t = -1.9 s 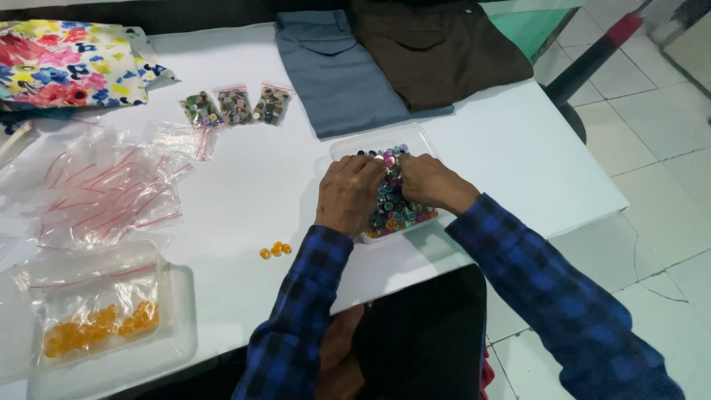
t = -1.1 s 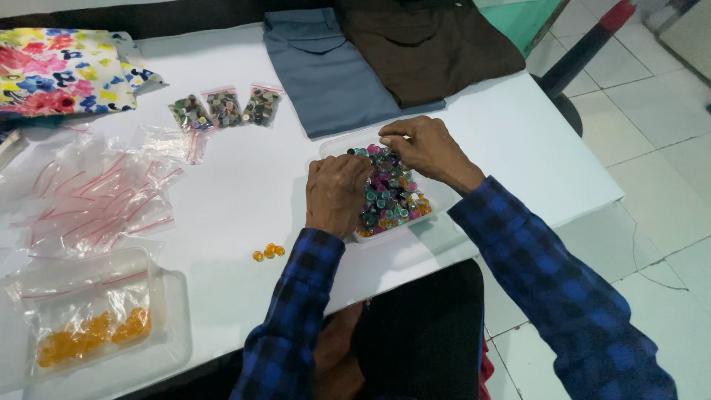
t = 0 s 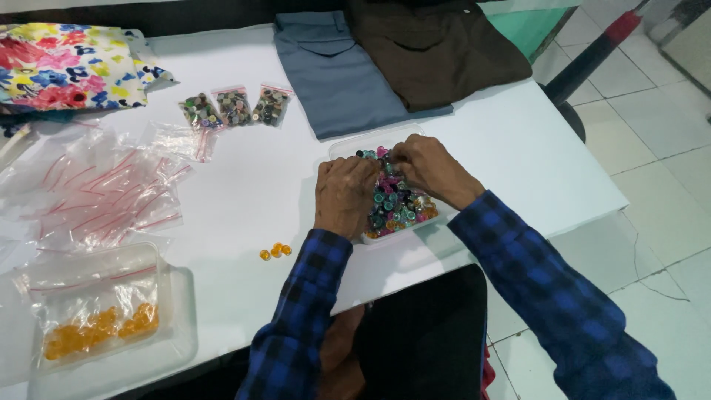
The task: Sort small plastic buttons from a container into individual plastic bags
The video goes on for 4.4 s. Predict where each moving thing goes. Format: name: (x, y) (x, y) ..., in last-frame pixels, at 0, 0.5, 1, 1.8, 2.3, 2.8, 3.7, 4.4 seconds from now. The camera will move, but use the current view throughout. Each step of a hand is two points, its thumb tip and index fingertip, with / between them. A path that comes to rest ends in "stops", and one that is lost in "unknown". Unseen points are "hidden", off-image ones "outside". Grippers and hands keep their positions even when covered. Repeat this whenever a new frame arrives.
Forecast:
bunch of orange buttons: (276, 251) (276, 251) (276, 251) (276, 251) (276, 251) (281, 263) stops
left hand: (380, 172)/(378, 170) (383, 173)/(386, 168) (384, 174)/(381, 168) (334, 209)/(337, 204) (277, 276)/(273, 274) (273, 287)/(258, 264) (279, 292)/(266, 261) (266, 290)/(265, 257)
right hand: (397, 163)/(393, 154) (397, 162)/(386, 159) (397, 165)/(386, 161) (355, 207)/(356, 187) (280, 278)/(272, 271) (282, 281)/(274, 259) (290, 285)/(284, 255) (285, 282)/(274, 258)

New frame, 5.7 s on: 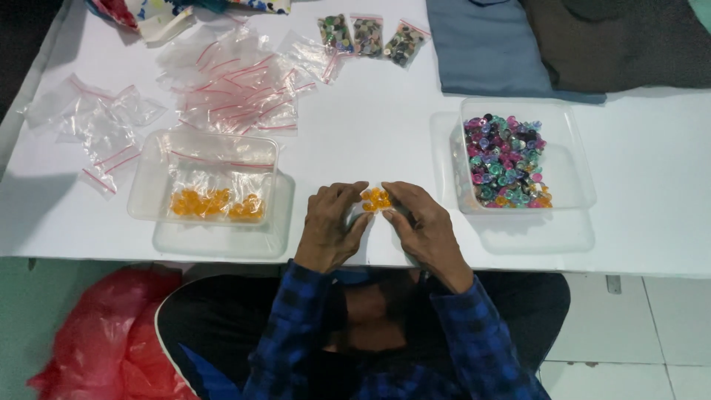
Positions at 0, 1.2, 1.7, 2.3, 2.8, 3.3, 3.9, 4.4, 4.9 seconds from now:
left hand: (369, 215)/(368, 186) (500, 183)/(518, 169) (511, 174)/(521, 167) (534, 173)/(547, 155) (536, 157)/(554, 143) (529, 158)/(544, 148) (522, 162)/(533, 157) (533, 158)/(539, 152) (367, 224)/(364, 212)
right hand: (386, 211)/(384, 184) (552, 177)/(550, 171) (569, 182)/(561, 173) (555, 157)/(548, 157) (573, 158)/(558, 140) (572, 152)/(564, 139) (546, 172)/(544, 167) (545, 158)/(548, 138) (421, 235)/(417, 233)

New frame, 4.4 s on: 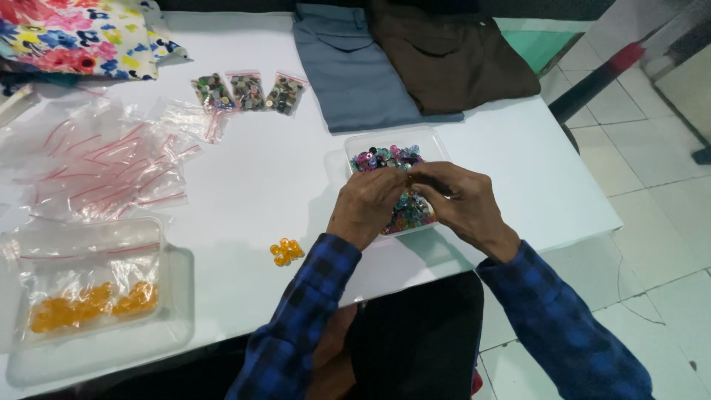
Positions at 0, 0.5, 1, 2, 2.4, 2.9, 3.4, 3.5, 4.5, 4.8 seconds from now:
small clear zip bag: hidden hidden hidden hidden (151, 196) (170, 190) (249, 243) (255, 244) (291, 249) (289, 282)
left hand: (407, 184)/(410, 178) (268, 283)/(260, 273) (282, 272)/(270, 260) (197, 251)/(193, 232) (204, 252)/(182, 233) (201, 245)/(187, 237) (241, 261)/(218, 246) (248, 262)/(221, 247) (262, 287)/(268, 258) (269, 291)/(267, 247)
right hand: (411, 184)/(408, 168) (323, 279)/(318, 279) (292, 271)/(293, 255) (227, 234)/(221, 222) (173, 211)/(163, 206) (210, 195)/(199, 186) (278, 248)/(276, 237) (287, 250)/(284, 243) (310, 298)/(275, 283) (335, 282)/(299, 287)

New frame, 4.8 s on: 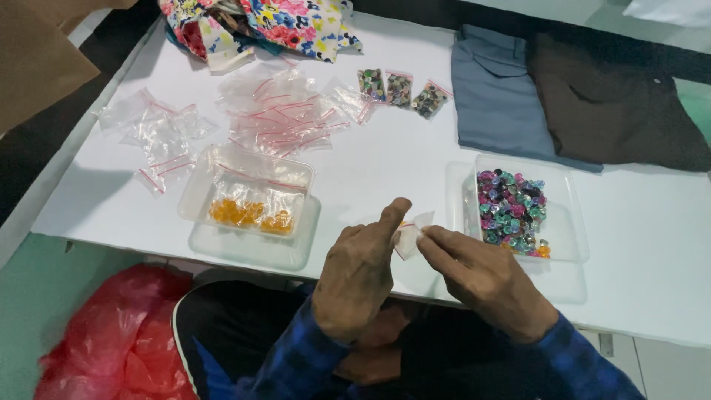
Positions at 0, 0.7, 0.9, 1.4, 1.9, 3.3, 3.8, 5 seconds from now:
small clear zip bag: (411, 236) (418, 264) (413, 272) (393, 274) (386, 264) (367, 221) (376, 221) (377, 208)
left hand: (388, 238)/(405, 202) (408, 285)/(419, 256) (405, 296)/(409, 273) (384, 291)/(391, 277) (383, 278)/(376, 266) (358, 221)/(361, 206) (368, 217)/(374, 207) (367, 205)/(374, 188)
right hand: (447, 251)/(422, 240) (462, 281)/(426, 265) (458, 291)/(417, 270) (433, 297)/(388, 267) (417, 284)/(397, 269) (409, 221)/(397, 218) (403, 208)/(396, 203) (400, 235)/(396, 230)

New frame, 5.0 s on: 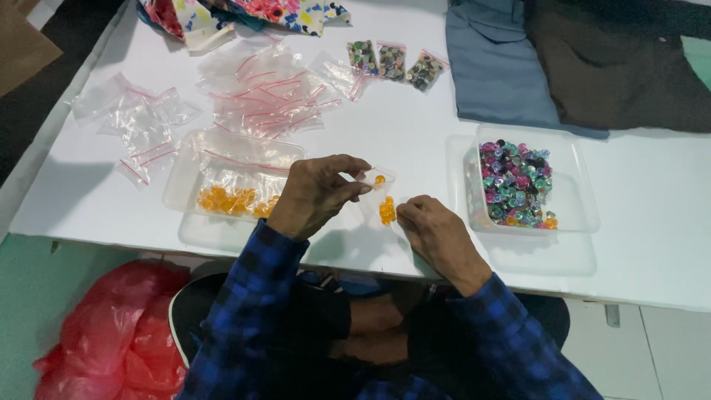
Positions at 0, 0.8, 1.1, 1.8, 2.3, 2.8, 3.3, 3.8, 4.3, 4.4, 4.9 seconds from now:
small clear zip bag: (374, 191) (369, 198) (364, 201) (353, 194) (364, 193) (369, 200) (360, 197) (362, 198) (362, 199) (366, 200) (353, 195)
bunch of orange buttons: (388, 210) (383, 210) (383, 210) (384, 212) (387, 215) (367, 214) (354, 209) (356, 210) (356, 213) (361, 213) (348, 207)
left hand: (364, 188)/(370, 171) (366, 200)/(367, 183) (366, 194)/(365, 179) (350, 190)/(347, 173) (362, 190)/(359, 175) (368, 193)/(364, 179) (356, 191)/(352, 175) (360, 192)/(357, 177) (360, 194)/(358, 180) (362, 194)/(360, 179) (348, 187)/(345, 171)
right hand: (400, 218)/(395, 214) (381, 174)/(370, 163) (378, 181)/(368, 171) (399, 203)/(382, 205) (405, 194)/(402, 184) (379, 174)/(369, 165) (399, 212)/(391, 208) (397, 208)/(391, 202) (402, 184)/(398, 175) (390, 182)/(384, 173) (391, 191)/(391, 182)

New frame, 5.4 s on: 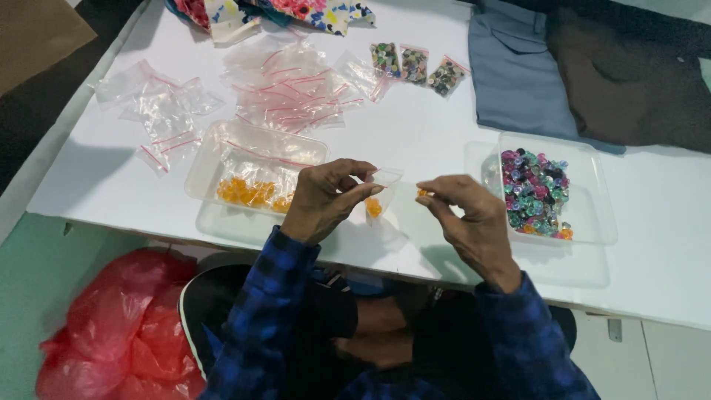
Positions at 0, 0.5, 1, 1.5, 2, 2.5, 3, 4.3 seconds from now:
small clear zip bag: (380, 194) (389, 199) (396, 194) (393, 193) (394, 199) (399, 196) (358, 191) (269, 197)
bunch of orange buttons: (373, 207) (385, 212) (389, 206) (381, 214) (382, 218) (390, 214) (356, 216) (275, 210)
left hand: (377, 188)/(374, 171) (388, 194)/(387, 178) (405, 188)/(392, 166) (412, 188)/(391, 159) (404, 186)/(389, 155) (396, 188)/(382, 168) (348, 189)/(339, 175) (252, 200)/(250, 207)
right hand: (417, 197)/(418, 186) (399, 182)/(392, 170) (412, 186)/(411, 153) (417, 173)/(418, 147) (407, 185)/(408, 167) (415, 178)/(420, 167) (371, 166)/(375, 163) (285, 199)/(274, 193)

